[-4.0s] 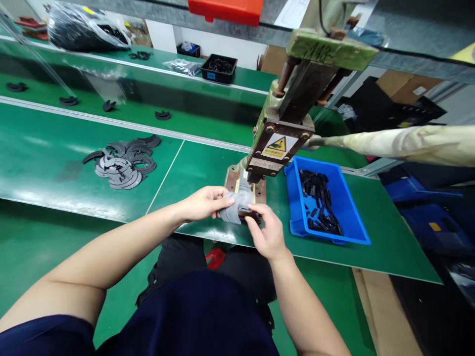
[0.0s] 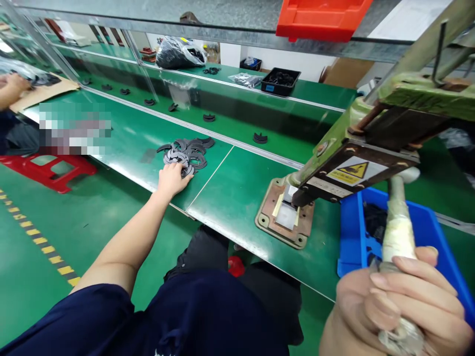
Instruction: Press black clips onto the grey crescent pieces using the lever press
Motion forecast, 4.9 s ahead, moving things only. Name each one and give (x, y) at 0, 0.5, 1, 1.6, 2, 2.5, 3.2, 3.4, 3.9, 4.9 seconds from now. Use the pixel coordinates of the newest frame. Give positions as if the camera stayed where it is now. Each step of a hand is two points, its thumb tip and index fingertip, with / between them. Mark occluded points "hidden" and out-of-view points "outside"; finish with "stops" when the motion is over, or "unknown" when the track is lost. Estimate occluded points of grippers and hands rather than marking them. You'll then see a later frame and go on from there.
tape-wrapped press lever: (399, 235) (392, 236) (387, 238) (385, 240) (388, 239) (400, 233) (400, 236) stops
grey crescent piece: (177, 165) (227, 181) (286, 198) (288, 201) (289, 204) stops
grey crescent piece: hidden hidden hidden hidden hidden hidden (206, 184) (224, 190) (234, 188) (277, 197)
left hand: (192, 175)/(186, 167) (231, 185)/(221, 184) (289, 203)/(277, 196) (295, 206)/(281, 203) (295, 206)/(283, 204) (203, 182)/(198, 175) (204, 189)/(204, 187) (218, 199)/(223, 199) (236, 196)/(229, 191) (287, 202)/(276, 201)
right hand: (375, 303)/(374, 303) (384, 297)/(378, 305) (382, 299)/(375, 306) (383, 303)/(376, 305) (382, 300)/(375, 304) (375, 301)/(381, 300) (377, 296)/(382, 304) (372, 294)/(382, 305) (376, 297)/(377, 304) (379, 298)/(374, 301)

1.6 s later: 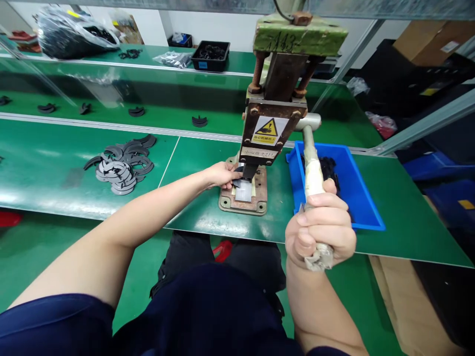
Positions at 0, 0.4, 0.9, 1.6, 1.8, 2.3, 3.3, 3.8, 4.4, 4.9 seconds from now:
tape-wrapped press lever: (314, 180) (313, 179) (310, 171) (308, 173) (308, 174) (308, 177) (306, 176) (305, 176) (385, 109) (385, 109)
black clip: (245, 179) (245, 179) (245, 179) (245, 179) (245, 179) (245, 179) (245, 179) (245, 179) (236, 187) (250, 208)
grey crescent piece: (239, 174) (240, 177) (237, 179) (237, 179) (237, 179) (237, 179) (237, 179) (237, 179) (232, 187) (243, 206)
grey crescent piece: hidden hidden hidden (162, 185) (183, 185) (194, 179) (236, 173) (235, 177) (226, 186) (234, 201)
left hand: (248, 177)/(235, 179) (247, 177)/(238, 178) (151, 184)/(144, 178) (155, 191)/(156, 189) (174, 196)/(180, 194) (195, 186)/(185, 184) (239, 175)/(231, 179) (243, 175)/(231, 182) (227, 182)/(218, 193) (239, 198)/(227, 209)
right hand: (302, 234)/(304, 236) (301, 232)/(303, 236) (299, 234)/(312, 230) (298, 230)/(311, 232) (296, 230)/(312, 234) (297, 231)/(307, 234) (299, 231)/(304, 234) (300, 231)/(305, 235) (275, 188)/(285, 176) (236, 208)/(239, 203)

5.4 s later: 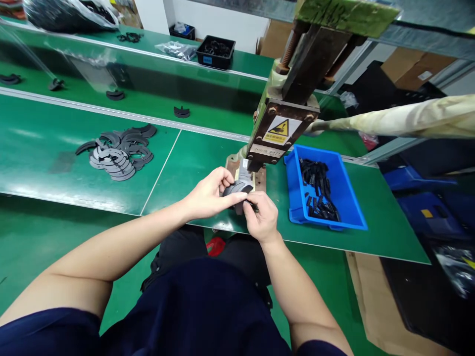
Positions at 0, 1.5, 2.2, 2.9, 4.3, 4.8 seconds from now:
tape-wrapped press lever: (397, 120) (397, 120) (397, 120) (397, 120) (326, 176) (318, 173)
black clip: (246, 201) (216, 114) stops
grey crescent piece: (239, 195) (216, 117) stops
grey crescent piece: (235, 191) (216, 117) stops
black clip: hidden hidden hidden (259, 207) (247, 176) (246, 175)
left hand: (243, 192)/(232, 184) (225, 139)/(222, 131) (221, 142)/(219, 142) (253, 218)/(259, 200) (241, 176)/(245, 178) (174, 169)/(174, 164)
right hand: (246, 205)/(245, 200) (310, 213)/(311, 201) (301, 198)/(305, 194) (272, 200)/(270, 206) (323, 221)/(325, 231) (306, 230)/(314, 229)

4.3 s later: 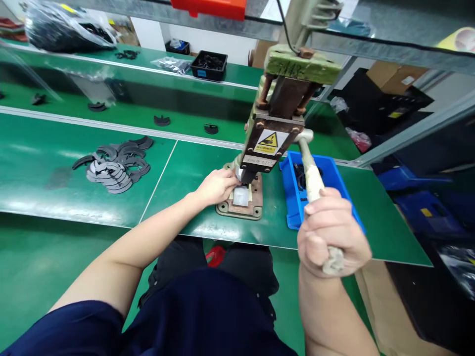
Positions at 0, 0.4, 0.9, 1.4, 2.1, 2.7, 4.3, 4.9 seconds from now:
tape-wrapped press lever: (314, 183) (304, 180) (306, 181) (307, 182) (306, 186) (307, 185) (305, 181) (302, 182)
grey crescent piece: hidden hidden (104, 181) (126, 184) (233, 178) (236, 180) (238, 185) (238, 185)
grey crescent piece: hidden hidden hidden hidden hidden hidden (122, 177) (207, 174)
left hand: (235, 184)/(240, 186) (168, 180)/(168, 175) (125, 188)/(115, 180) (136, 187)/(125, 189) (238, 180)/(228, 180) (245, 184)/(238, 182) (129, 183)/(124, 180) (211, 181)/(203, 173)
right hand: (310, 230)/(314, 239) (297, 239)/(307, 236) unknown

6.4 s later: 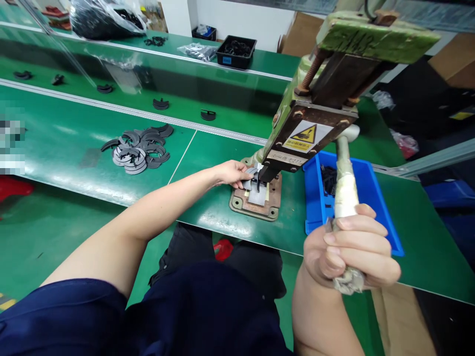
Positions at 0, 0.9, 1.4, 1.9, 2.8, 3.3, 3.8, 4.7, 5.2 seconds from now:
tape-wrapped press lever: (346, 191) (346, 190) outside stops
black clip: (259, 183) (259, 183) (251, 183) (260, 211) (257, 232) (226, 173) (239, 114) stops
grey crescent piece: (258, 184) (258, 184) (248, 182) (255, 208) (245, 225) (217, 177) (237, 119) stops
grey crescent piece: (249, 178) (249, 177) (230, 181) (238, 202) (254, 229) (217, 176) (237, 119) stops
left hand: (258, 178)/(246, 178) (257, 180)/(249, 179) (248, 179)/(233, 181) (254, 203)/(236, 204) (237, 209)/(225, 216) (223, 167)/(213, 173) (229, 134)/(226, 135) (228, 203)/(236, 189) (227, 190)/(230, 184)
right hand: (333, 255)/(337, 255) (334, 256)/(351, 258) unknown

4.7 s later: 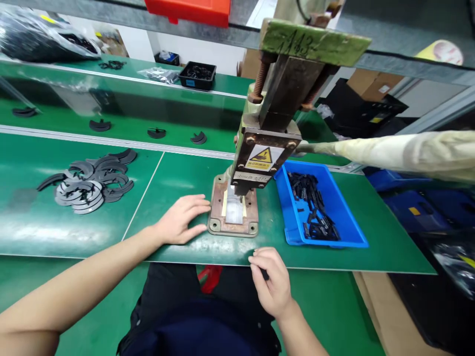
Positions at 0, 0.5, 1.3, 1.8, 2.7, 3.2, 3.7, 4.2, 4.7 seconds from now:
tape-wrapped press lever: (393, 152) (393, 152) (393, 152) (393, 152) (393, 152) (393, 152) (393, 152) (429, 165) (302, 204)
black clip: hidden hidden hidden (305, 209) (236, 237) (231, 239) (230, 236) (234, 197) (233, 199)
left hand: (204, 226)/(210, 209) (200, 212)/(204, 204) (200, 208)/(202, 204) (200, 209)/(202, 205) (229, 244)/(232, 235) (224, 243)/(225, 238) (228, 235)/(224, 228) (230, 199)/(231, 200) (229, 200)/(231, 200)
right hand: (256, 267)/(250, 260) (308, 213)/(309, 206) (288, 211)/(290, 202) (296, 206)/(298, 201) (242, 241)/(241, 231) (241, 239)/(235, 236) (239, 239)/(235, 227) unknown

